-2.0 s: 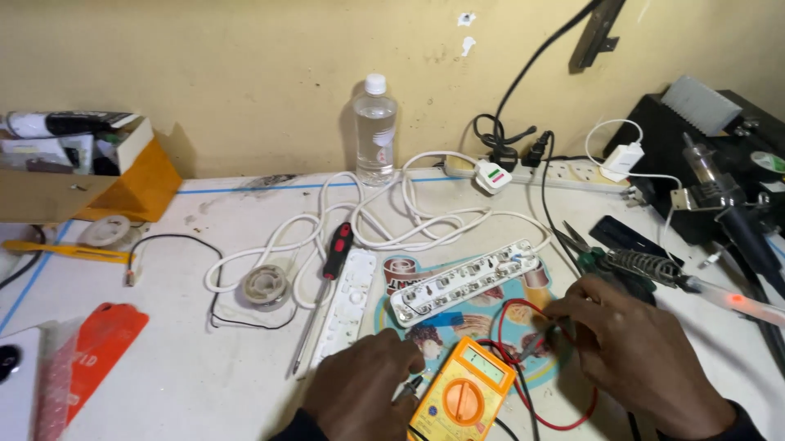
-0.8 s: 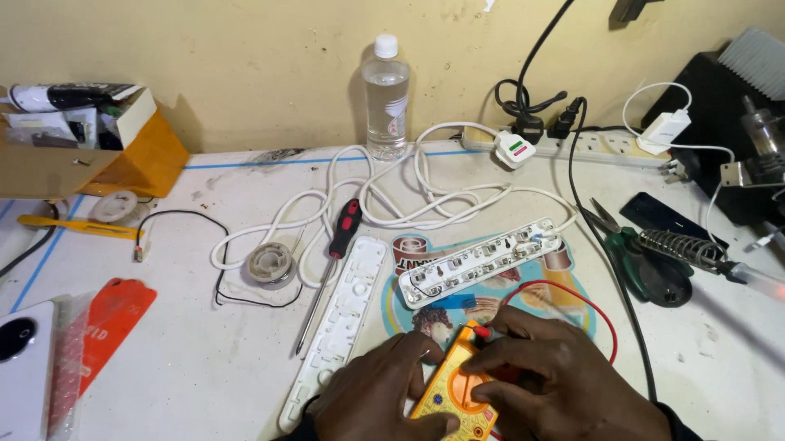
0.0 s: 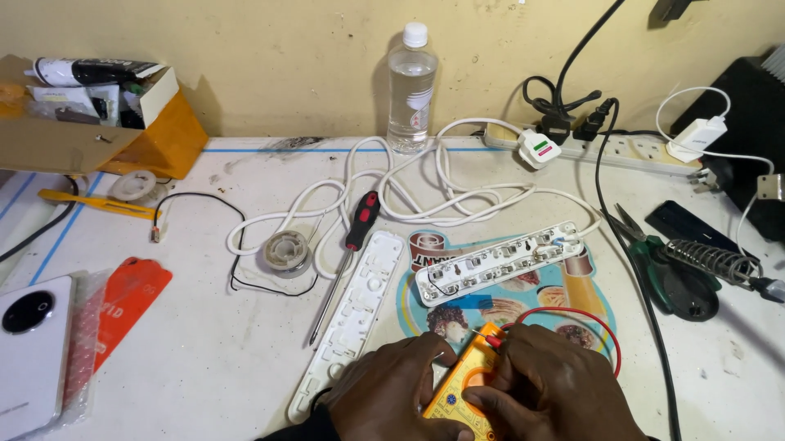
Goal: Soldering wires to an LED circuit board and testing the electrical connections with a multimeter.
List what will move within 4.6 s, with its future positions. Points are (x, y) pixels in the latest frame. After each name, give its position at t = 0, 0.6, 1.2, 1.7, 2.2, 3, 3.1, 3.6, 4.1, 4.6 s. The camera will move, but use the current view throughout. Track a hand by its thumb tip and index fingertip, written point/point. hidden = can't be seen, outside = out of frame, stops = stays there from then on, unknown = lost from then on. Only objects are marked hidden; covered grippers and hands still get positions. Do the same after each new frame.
yellow digital multimeter: (469, 385) (470, 383) (467, 383) (468, 384) (483, 376) stops
red and grey test probe: (495, 342) (497, 341) (499, 338) (498, 343) (570, 280) (506, 253) (507, 253) (507, 251) (524, 250) (564, 244)
black test lead: hidden hidden hidden hidden (407, 409) (457, 386) (454, 385) (449, 381) (454, 388) (455, 389)
opened white power strip with metal contacts: (500, 263) (500, 263) (500, 263) (500, 263) (500, 263) (520, 254) (519, 252) (519, 253) (501, 258) (498, 260)
left hand: (473, 439)/(452, 361) (474, 438)/(454, 360) (475, 433)/(453, 353) (474, 434)/(455, 356) (411, 330)/(440, 301) (454, 274)/(454, 266) (452, 274)/(454, 270) (446, 275)/(454, 275) (452, 264)/(449, 282) (447, 266)/(444, 280)
right hand: (467, 391)/(510, 393) (477, 386)/(508, 390) (476, 386)/(482, 378) (480, 389)/(478, 379) (567, 307)/(527, 280) (468, 276)/(461, 282) (469, 277)/(463, 279) (472, 283)/(469, 283) (526, 250)/(497, 225) (520, 248)/(494, 237)

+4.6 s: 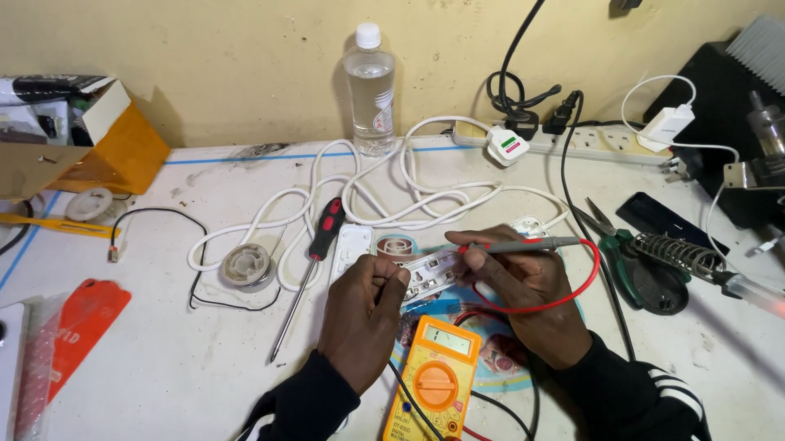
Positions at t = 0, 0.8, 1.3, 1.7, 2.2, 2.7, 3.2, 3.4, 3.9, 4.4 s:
red and grey test probe: (515, 246) (485, 271) (478, 275) (478, 288) (481, 290) (482, 292) (482, 292) (481, 292) (482, 287) (479, 284)
right hand: (470, 252)/(448, 241) (445, 280)/(432, 278) (439, 288)/(442, 279) (435, 295)/(442, 285) (437, 297)/(443, 286) (436, 298)/(443, 290) (438, 301)/(448, 291) (437, 302)/(444, 291) (437, 294)/(445, 280) (436, 294)/(444, 283)

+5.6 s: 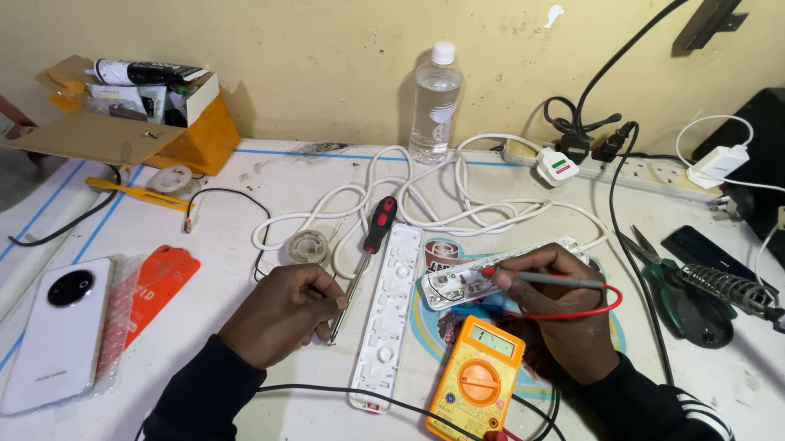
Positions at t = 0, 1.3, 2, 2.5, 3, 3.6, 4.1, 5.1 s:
red and grey test probe: (546, 278) (417, 248) (422, 247) (443, 225) (519, 351) (511, 358) (504, 360) (433, 250)
black test lead: (350, 391) (363, 386) (367, 386) (372, 386) (368, 388) (372, 399) (373, 402) (371, 406)
red and black screwdriver: (367, 257) (387, 258) stops
left hand: (345, 302)/(340, 309) (350, 310)/(361, 316) (353, 311)/(359, 317) (354, 312)/(353, 319) (355, 312)/(354, 318) (368, 315)/(361, 319) (369, 317)/(360, 319) (367, 321)/(366, 326)
right hand: (499, 277)/(508, 273) (395, 256)/(392, 255) (402, 251)/(396, 253) (427, 229)/(417, 222) (478, 372)/(477, 369) (476, 371)/(481, 385) (474, 365)/(478, 389) (403, 262)/(411, 260)

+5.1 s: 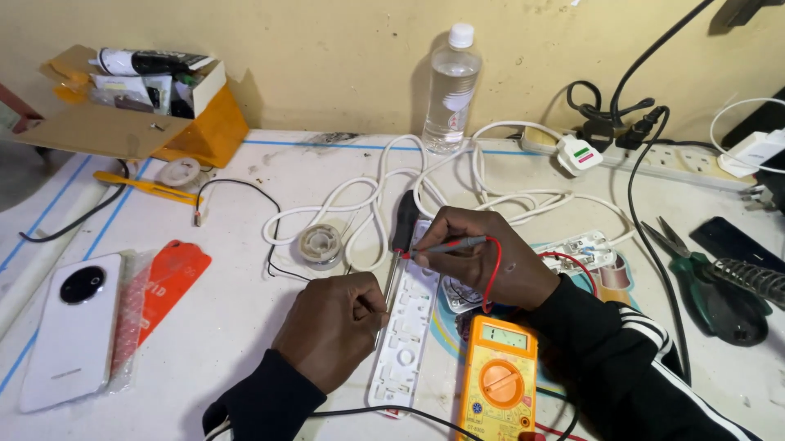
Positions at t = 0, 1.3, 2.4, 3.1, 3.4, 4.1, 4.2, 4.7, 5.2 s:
red and grey test probe: (449, 246) (452, 250) (454, 251) (452, 250) (453, 251) (454, 254) (473, 239) (534, 356) (529, 350)
left hand: (380, 320)/(379, 326) (387, 321)/(384, 320) (382, 317)/(390, 316) (379, 313)/(389, 317) (383, 313)/(389, 317) (368, 310)/(390, 318) (377, 310)/(387, 318) (368, 309)/(386, 322) (381, 314)/(387, 316)
right hand: (418, 260)/(426, 257) (425, 262)/(431, 260) (424, 263)/(431, 260) (425, 262)/(432, 259) (427, 263)/(432, 260) (426, 264)/(432, 261) (439, 249)/(440, 240) (498, 389)/(520, 401) (485, 384)/(510, 388)

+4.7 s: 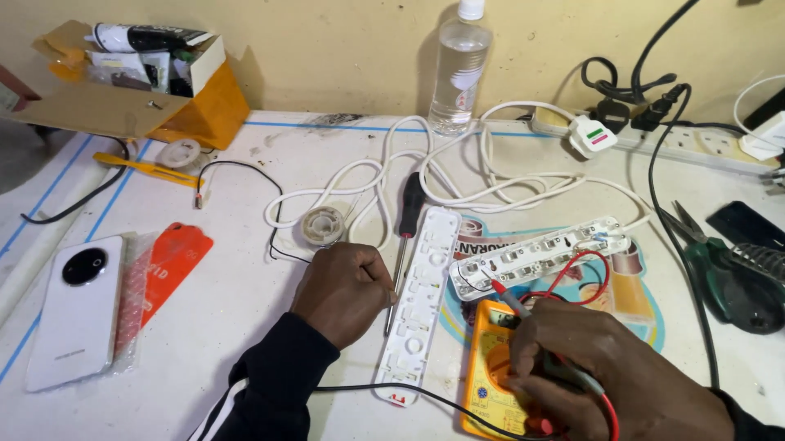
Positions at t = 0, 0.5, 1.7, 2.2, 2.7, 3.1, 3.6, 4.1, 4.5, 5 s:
red and grey test probe: (543, 339) (538, 334) (457, 236) (459, 237) (459, 239) (556, 193) (625, 254) (665, 266) (589, 262) (716, 220)
black test lead: (392, 386) (395, 377) (391, 383) (392, 384) (393, 384) (404, 386) (450, 396) (503, 417) (480, 413) (492, 424)
opened white power strip with metal contacts: (538, 257) (538, 257) (538, 257) (538, 257) (538, 257) (538, 257) (538, 257) (611, 246) (576, 256) (586, 253)
left hand: (371, 291)/(390, 304) (384, 297)/(391, 298) (377, 292)/(393, 297) (378, 292)/(395, 297) (383, 294)/(395, 299) (390, 298)/(390, 300) (435, 276)/(443, 277) (494, 277)/(509, 262) (484, 274)/(490, 256) (491, 280)/(488, 273)
right hand: (505, 372)/(528, 385) (491, 368)/(518, 372) (428, 248)/(441, 241) (429, 251)/(445, 244) (428, 250)/(442, 245) (505, 196)/(518, 198) (599, 259)/(572, 227) (717, 243)/(619, 227) (583, 271)/(575, 224) (715, 219)/(701, 190)

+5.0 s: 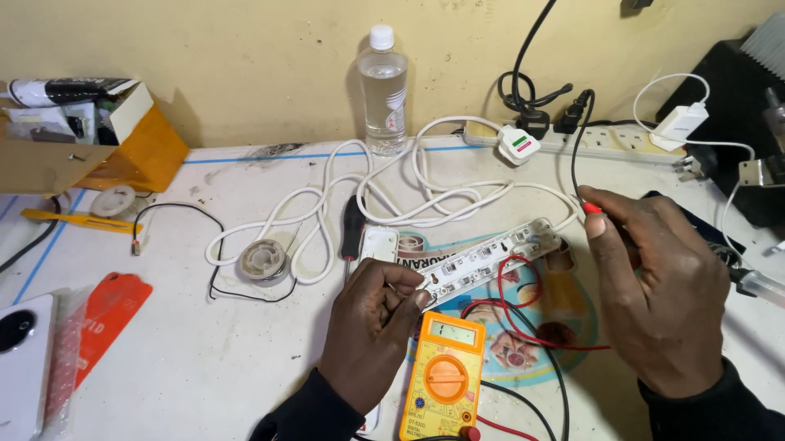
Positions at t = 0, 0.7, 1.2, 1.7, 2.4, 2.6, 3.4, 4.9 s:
red and grey test probe: (601, 217) (461, 293) (457, 295) (461, 302) (461, 304) (460, 305) (459, 305) (448, 295)
black test lead: (429, 437) (444, 439) (445, 439) outside stops
right hand: (598, 216)/(588, 190) (463, 297)/(459, 285) (462, 298)/(455, 289) (470, 304)/(446, 290) (470, 308)/(430, 289) (476, 310)/(428, 289) (470, 312)/(432, 292) (456, 301)/(441, 290)

